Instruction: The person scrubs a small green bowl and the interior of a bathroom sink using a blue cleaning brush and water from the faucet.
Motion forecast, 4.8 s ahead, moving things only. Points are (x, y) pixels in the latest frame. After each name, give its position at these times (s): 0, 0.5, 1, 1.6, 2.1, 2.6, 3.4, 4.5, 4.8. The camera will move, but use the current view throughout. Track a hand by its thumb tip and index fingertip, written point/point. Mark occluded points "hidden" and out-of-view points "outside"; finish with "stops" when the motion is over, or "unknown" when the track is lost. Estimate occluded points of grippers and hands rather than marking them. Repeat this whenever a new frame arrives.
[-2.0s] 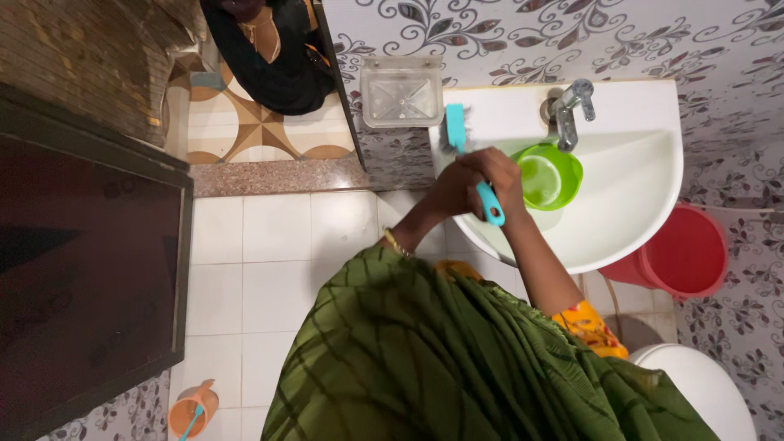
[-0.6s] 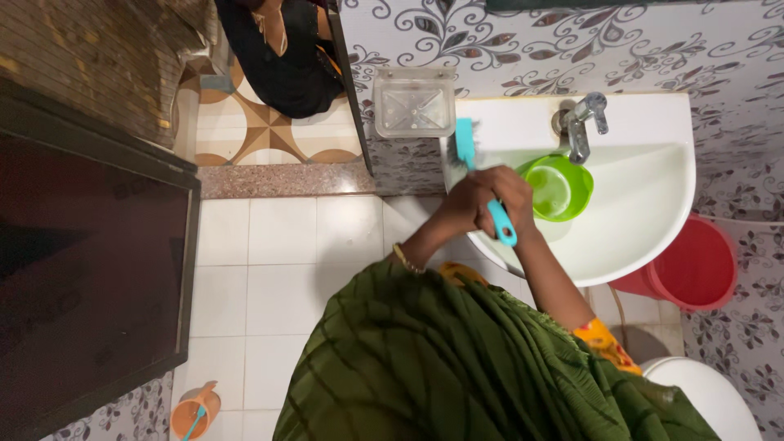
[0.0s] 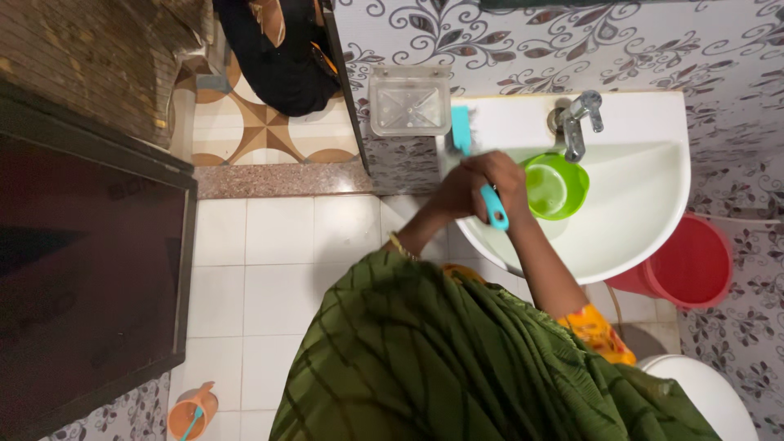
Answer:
turquoise cleaning brush: (477, 169) (474, 142) (479, 171) (479, 187) (480, 193) (477, 149) (480, 182) (480, 142) (484, 180)
left hand: (498, 205)/(494, 195) (495, 180)/(490, 167) (498, 206)/(498, 190) (497, 219)/(499, 202) (495, 228)/(500, 210) (496, 184)/(499, 170) (499, 218)/(501, 203) (498, 181)/(495, 172) (504, 218)/(502, 208)
right hand: (472, 192)/(467, 165) (470, 166)/(469, 140) (472, 189)/(470, 165) (473, 208)/(472, 181) (473, 215)/(472, 189) (475, 171)/(472, 147) (475, 205)/(475, 179) (478, 160)/(476, 138) (479, 202)/(477, 176)

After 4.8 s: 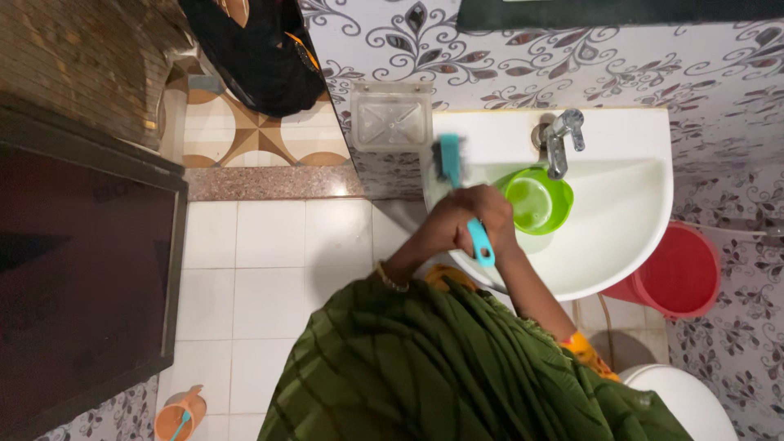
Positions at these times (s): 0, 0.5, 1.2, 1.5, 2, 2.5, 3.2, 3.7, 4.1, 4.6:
turquoise cleaning brush: (464, 201) (464, 162) (461, 162) (464, 199) (464, 195) (461, 163) (458, 161) (456, 166) (463, 212) (462, 189)
left hand: (484, 238)/(482, 227) (483, 202)/(481, 190) (480, 197)/(481, 185) (486, 235)/(484, 219) (486, 232)/(486, 222) (480, 199)/(480, 189) (482, 196)/(479, 185) (479, 203)/(476, 189) (487, 246)/(487, 234) (487, 219)/(488, 207)
right hand: (457, 224)/(456, 198) (456, 184)/(457, 157) (456, 189)/(453, 159) (456, 220)/(456, 195) (456, 216)/(456, 191) (455, 188)/(452, 160) (455, 186)/(451, 158) (448, 191)/(446, 164) (454, 231)/(454, 206) (455, 211)/(453, 181)

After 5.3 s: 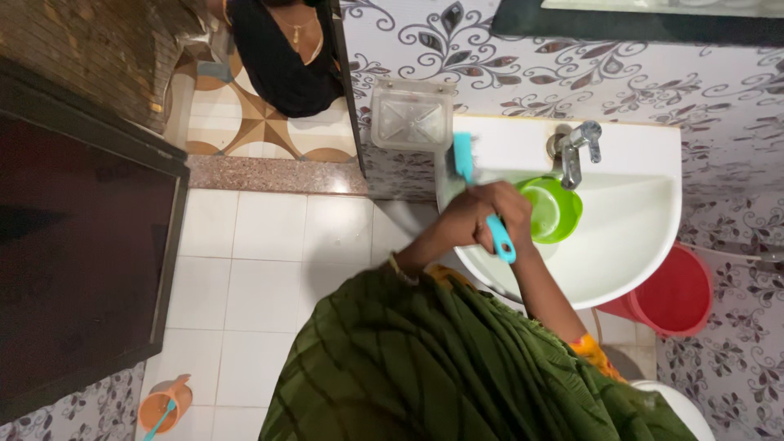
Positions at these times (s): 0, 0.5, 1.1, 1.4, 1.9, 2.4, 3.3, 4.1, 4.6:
turquoise cleaning brush: (480, 197) (474, 165) (473, 168) (476, 214) (476, 175) (475, 172) (476, 183) (476, 209) (478, 172)
left hand: (498, 233)/(503, 213) (494, 206)/(488, 194) (487, 207)/(485, 195) (495, 253)/(494, 238) (492, 211)/(494, 198) (489, 208)/(490, 197) (489, 212)/(492, 201) (495, 246)/(495, 231) (494, 210)/(494, 200)
right hand: (475, 220)/(475, 194) (470, 186)/(469, 161) (468, 191)/(468, 167) (470, 233)/(471, 210) (472, 199)/(471, 173) (470, 197)/(470, 171) (468, 205)/(467, 181) (471, 228)/(470, 199) (471, 193)/(469, 167)

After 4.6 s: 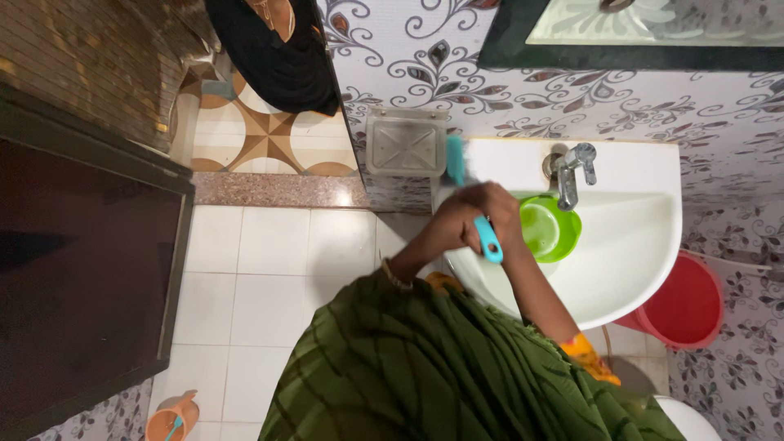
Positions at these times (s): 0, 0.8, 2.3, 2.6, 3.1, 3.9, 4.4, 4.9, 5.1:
turquoise cleaning brush: (470, 200) (473, 234) (486, 235) (474, 186) (475, 215) (472, 198) (471, 236) (468, 243) (469, 230)
left hand: (488, 236)/(488, 226) (494, 264)/(497, 248) (498, 261)/(498, 249) (490, 218)/(485, 210) (494, 245)/(492, 228) (488, 234)/(484, 221) (487, 265)/(490, 252) (487, 276)/(487, 261) (489, 264)/(486, 249)
right hand: (464, 222)/(461, 196) (465, 255)/(463, 224) (487, 267)/(483, 236) (478, 216)/(475, 187) (475, 242)/(471, 217) (465, 225)/(467, 198) (459, 261)/(461, 237) (458, 265)/(459, 239) (459, 254)/(462, 230)

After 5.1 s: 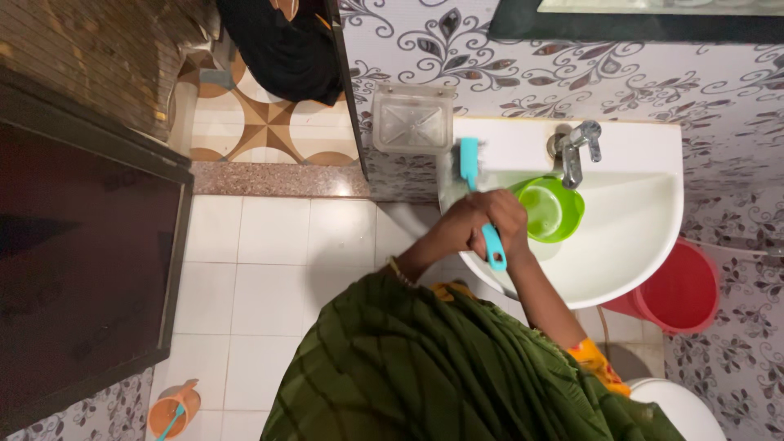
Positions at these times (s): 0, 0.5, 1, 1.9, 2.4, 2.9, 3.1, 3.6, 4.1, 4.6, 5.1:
turquoise cleaning brush: (479, 205) (478, 213) (480, 173) (528, 216) (534, 196) (521, 166) (537, 201) (506, 162) (555, 168) (484, 164) (554, 168)
left hand: (497, 239)/(494, 225) (495, 252)/(495, 239) (494, 211)/(493, 200) (531, 248)/(528, 235) (536, 230)/(531, 217) (527, 198)/(527, 182) (547, 237)/(543, 224) (522, 198)/(518, 188) (565, 210)/(563, 197) (502, 196)/(500, 185) (559, 210)/(561, 198)
right hand: (470, 225)/(473, 202) (472, 234)/(476, 210) (477, 195)/(476, 169) (546, 245)/(542, 215) (551, 226)/(550, 198) (535, 195)/(531, 170) (551, 228)/(547, 202) (508, 192)/(505, 163) (548, 187)/(552, 164) (484, 193)/(482, 165) (543, 189)/(549, 166)

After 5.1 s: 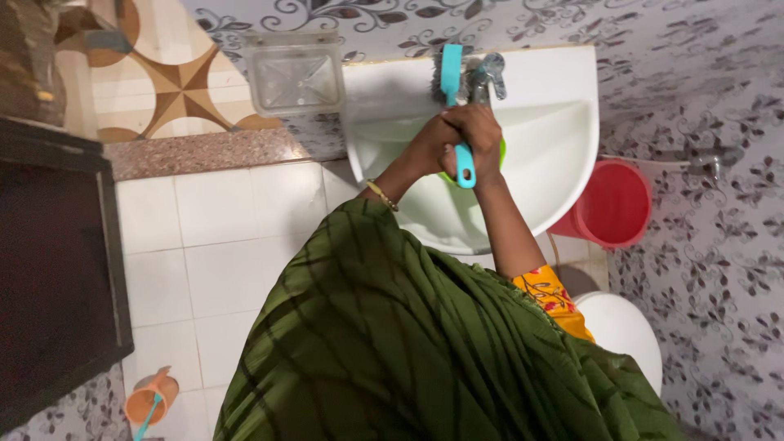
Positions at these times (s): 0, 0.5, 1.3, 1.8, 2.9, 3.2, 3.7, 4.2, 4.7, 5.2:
turquoise cleaning brush: (456, 116) (392, 125) (388, 155) (407, 161) (403, 158) (470, 153) (428, 155) (437, 131) (475, 151) (386, 123)
left hand: (470, 159)/(472, 146) (422, 165)/(429, 155) (415, 181)/(412, 169) (426, 188)/(424, 178) (437, 186)/(434, 170) (474, 187)/(472, 176) (452, 185)/(446, 171) (446, 159)/(443, 138) (485, 183)/(483, 178) (408, 135)/(400, 122)
right hand: (441, 143)/(446, 116) (389, 159)/(382, 127) (388, 190)/(381, 161) (400, 196)/(395, 166) (419, 192)/(406, 169) (466, 187)/(464, 158) (437, 194)/(429, 167) (438, 174)/(431, 143) (476, 184)/(472, 154) (401, 152)/(380, 128)

